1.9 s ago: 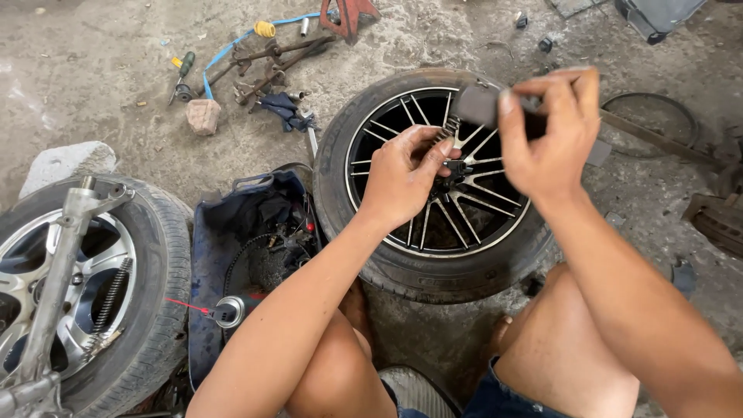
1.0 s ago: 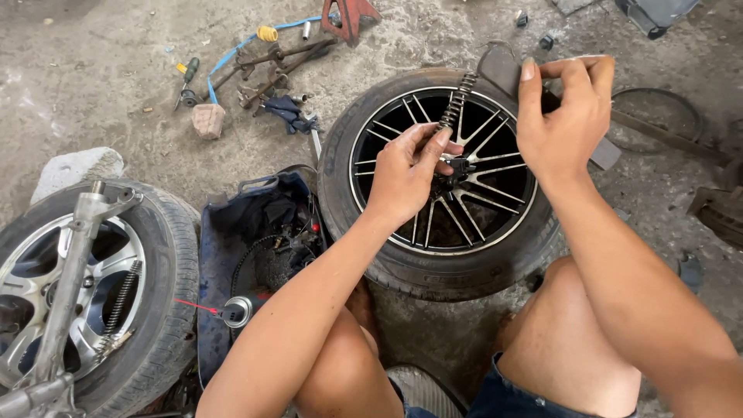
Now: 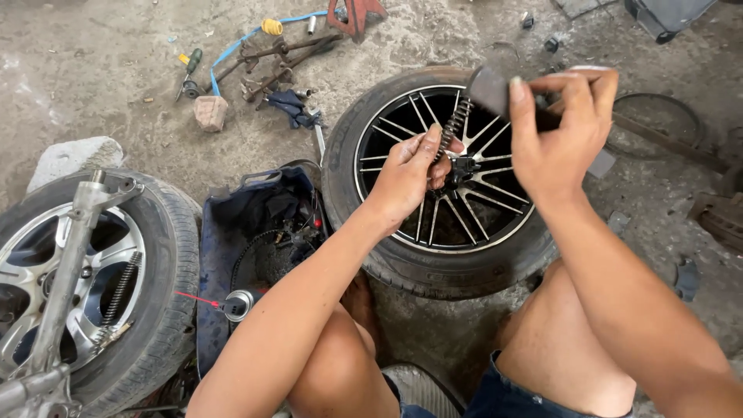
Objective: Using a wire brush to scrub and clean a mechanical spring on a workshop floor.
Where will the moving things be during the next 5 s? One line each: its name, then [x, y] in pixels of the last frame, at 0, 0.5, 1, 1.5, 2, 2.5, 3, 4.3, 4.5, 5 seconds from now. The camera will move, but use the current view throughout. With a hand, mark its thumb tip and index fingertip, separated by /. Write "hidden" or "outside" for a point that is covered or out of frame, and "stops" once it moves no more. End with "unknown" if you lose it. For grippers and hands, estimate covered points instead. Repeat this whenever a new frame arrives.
wire brush with dark flat handle: [542, 122] [529, 138] [539, 127] [526, 132] [543, 126] [517, 141] [548, 117] [529, 94] [507, 131] [487, 130]
short metal coil spring: [456, 118] [457, 130] [465, 125] [449, 128] [450, 127] [439, 139] [456, 127] [452, 114] [457, 137] [439, 148]
left hand: [438, 127]/[462, 152] [455, 144]/[460, 146] [460, 148]/[458, 143] [458, 143]/[445, 140] [456, 144]/[446, 127] [455, 147]/[446, 128] [456, 147]/[445, 129] [432, 125]/[452, 154] [440, 145]/[441, 159] [426, 152]/[405, 137]
right hand: [517, 82]/[537, 93] [500, 103]/[521, 108] [514, 85]/[535, 98] [495, 96]/[519, 107] [518, 86]/[536, 99] [484, 107]/[506, 113] [526, 76]/[539, 95] [545, 57]/[543, 89] [533, 61]/[473, 87] [453, 136]/[458, 127]

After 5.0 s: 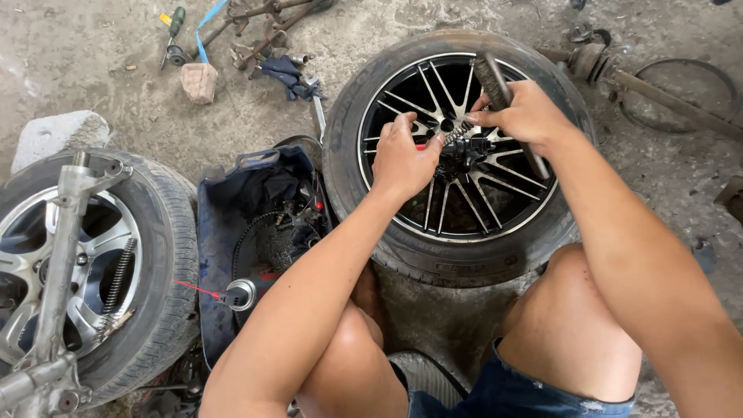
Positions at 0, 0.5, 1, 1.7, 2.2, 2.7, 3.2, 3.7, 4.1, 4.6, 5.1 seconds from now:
wire brush with dark flat handle: [509, 110] [481, 112] [466, 112] [232, 242] [145, 310] [122, 322] [215, 238] [548, 176] [565, 161] [514, 124] [570, 90]
short metal coil spring: [454, 131] [449, 138] [443, 140] hidden hidden hidden hidden hidden [492, 143] stops
spark plug: [117, 322] [117, 322] [117, 322] [117, 322] [117, 322] [155, 272] [216, 193] [485, 143] [473, 117] [450, 136] [479, 100]
left hand: [440, 137]/[415, 118] [451, 150]/[431, 127] [443, 148]/[437, 134] [168, 271]/[179, 256] [103, 350]/[78, 334] [104, 325]/[108, 325] [149, 247]/[160, 239] [499, 189]/[472, 161] [483, 152]/[481, 137] [467, 138]/[481, 140] [473, 108]/[491, 113]
right hand: [469, 116]/[476, 105] [475, 131]/[477, 127] [449, 128]/[454, 125] [210, 262]/[205, 260] [120, 333]/[127, 328] [96, 346]/[108, 342] [179, 247]/[184, 239] [502, 161]/[505, 162] [534, 115]/[523, 131] [488, 125]/[503, 104] [537, 75]/[571, 61]

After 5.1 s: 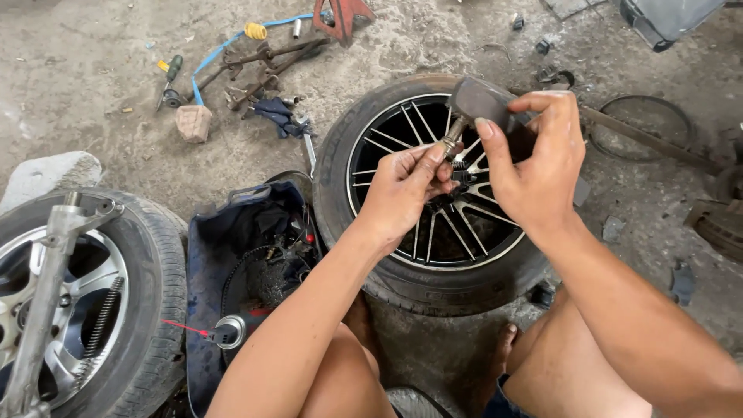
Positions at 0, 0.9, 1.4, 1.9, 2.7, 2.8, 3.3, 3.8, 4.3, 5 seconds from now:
wire brush with dark flat handle: [519, 134] [529, 142] [517, 149] [518, 161] [562, 136] [532, 117] [502, 158] [492, 144] [518, 153] [515, 160]
spark plug: [450, 139] [457, 148] [442, 152] [451, 162] [455, 144] [458, 147] [455, 162] [447, 162] [445, 159] [447, 165]
left hand: [440, 148]/[457, 152] [457, 165]/[455, 143] [454, 165]/[439, 138] [469, 165]/[459, 143] [462, 157]/[449, 136] [463, 160]/[450, 138] [463, 171]/[458, 156] [453, 178]/[447, 158] [456, 167]/[449, 157] [460, 172]/[449, 161]
right hand: [489, 121]/[517, 109] [503, 124]/[523, 116] [481, 137]/[512, 121] [468, 156]/[504, 132] [535, 101]/[562, 106] [542, 108]/[512, 116] [459, 145]/[461, 142] [476, 133]/[479, 129] [480, 143]/[506, 123] [469, 160]/[503, 132]

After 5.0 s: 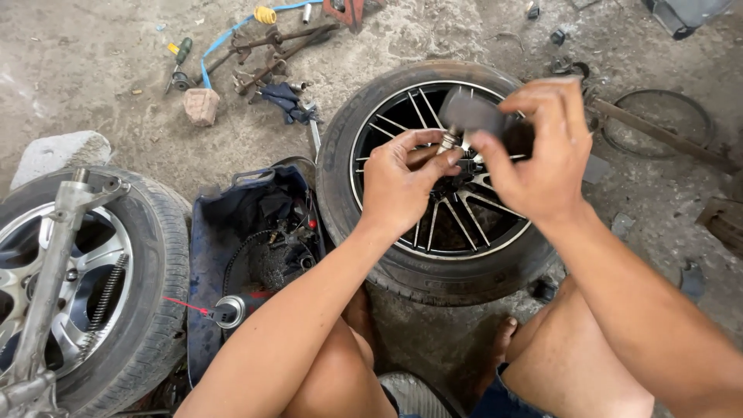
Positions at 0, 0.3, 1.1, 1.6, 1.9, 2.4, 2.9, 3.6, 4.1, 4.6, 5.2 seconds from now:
wire brush with dark flat handle: [519, 137] [519, 136] [509, 135] [501, 147] [514, 146] [524, 136] [532, 124] [557, 123] [544, 126] [534, 131] [534, 137]
spark plug: [448, 140] [454, 140] [438, 137] [437, 137] [446, 135] [445, 135] [443, 127] [456, 125] [460, 129] [460, 138] [460, 147]
left hand: [462, 151]/[452, 140] [465, 154]/[455, 139] [448, 147]/[439, 139] [451, 144]/[443, 136] [463, 148]/[454, 131] [454, 148]/[445, 138] [453, 141]/[446, 134] [465, 144]/[459, 128] [462, 143]/[473, 143] [460, 152]/[473, 144] [464, 164]/[464, 155]
right hand: [472, 135]/[508, 108] [480, 127]/[510, 110] [466, 121]/[497, 109] [457, 133]/[492, 117] [468, 139]/[508, 118] [479, 128]/[517, 107] [486, 107]/[527, 96] [514, 109]/[550, 93] [498, 111]/[536, 97] [501, 119]/[520, 107] [491, 124]/[517, 111]

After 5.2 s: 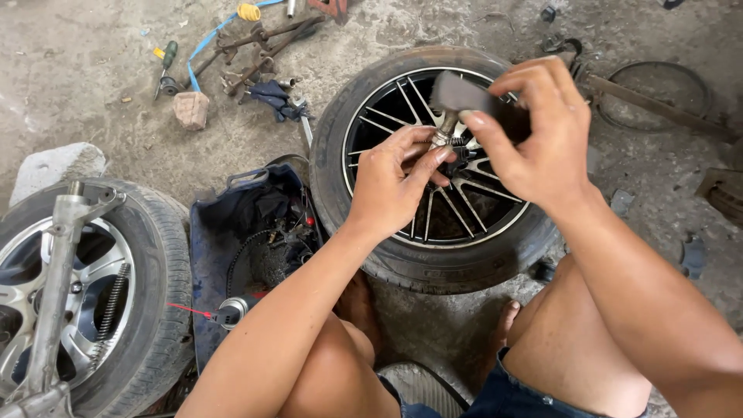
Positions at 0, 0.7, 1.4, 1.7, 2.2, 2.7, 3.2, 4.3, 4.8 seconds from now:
wire brush with dark flat handle: [514, 122] [515, 114] [497, 142] [491, 149] [495, 113] [504, 129] [512, 128] [516, 113] [511, 133]
spark plug: [442, 136] [433, 118] [428, 125] [436, 113] [439, 113] [436, 126] [432, 121] [434, 116] [421, 128]
left hand: [447, 153]/[447, 143] [440, 134]/[429, 125] [441, 136]/[430, 122] [444, 130]/[440, 113] [444, 134]/[439, 112] [444, 138]/[410, 104] [437, 140]/[409, 111] [435, 138]/[411, 126] [441, 142]/[399, 118]
right hand: [470, 111]/[496, 96] [476, 94]/[503, 88] [447, 134]/[451, 132] [441, 133]/[442, 132] [513, 97]/[490, 94] [459, 125]/[497, 87] [469, 122]/[502, 103] [471, 95]/[504, 84] [465, 128]/[500, 105]

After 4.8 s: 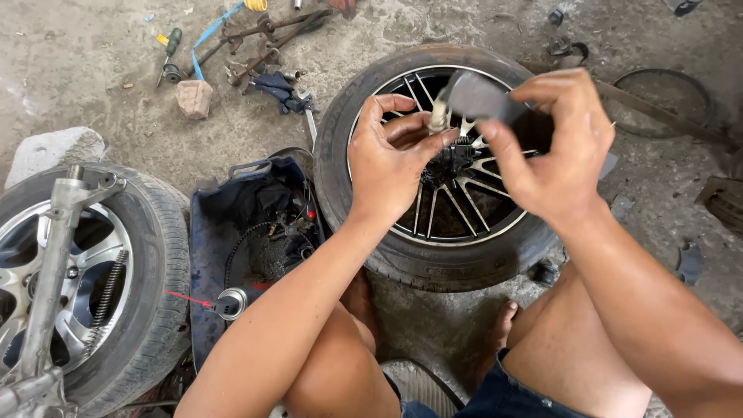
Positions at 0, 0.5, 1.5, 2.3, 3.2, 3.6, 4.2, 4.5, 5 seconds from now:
wire brush with dark flat handle: [531, 128] [497, 126] [519, 112] [526, 125] [549, 123] [520, 144] [533, 120] [524, 118] [532, 127]
spark plug: [438, 121] [447, 119] [453, 125] [468, 140] [462, 132] [449, 141] [448, 124] stops
left hand: [458, 136]/[415, 111] [464, 141]/[428, 116] [463, 148]/[428, 119] [477, 160]/[477, 148] [477, 161]/[461, 139] [467, 152]/[454, 138] [459, 143]/[453, 130] [461, 143]/[454, 133] [466, 138]/[457, 131]
right hand: [485, 121]/[520, 100] [501, 88]/[498, 131] [487, 100]/[485, 123] [475, 119]/[486, 115] [522, 98]/[526, 106] [481, 126]/[496, 121] [501, 95]/[518, 105] [489, 87]/[506, 102] [501, 97]/[510, 108]

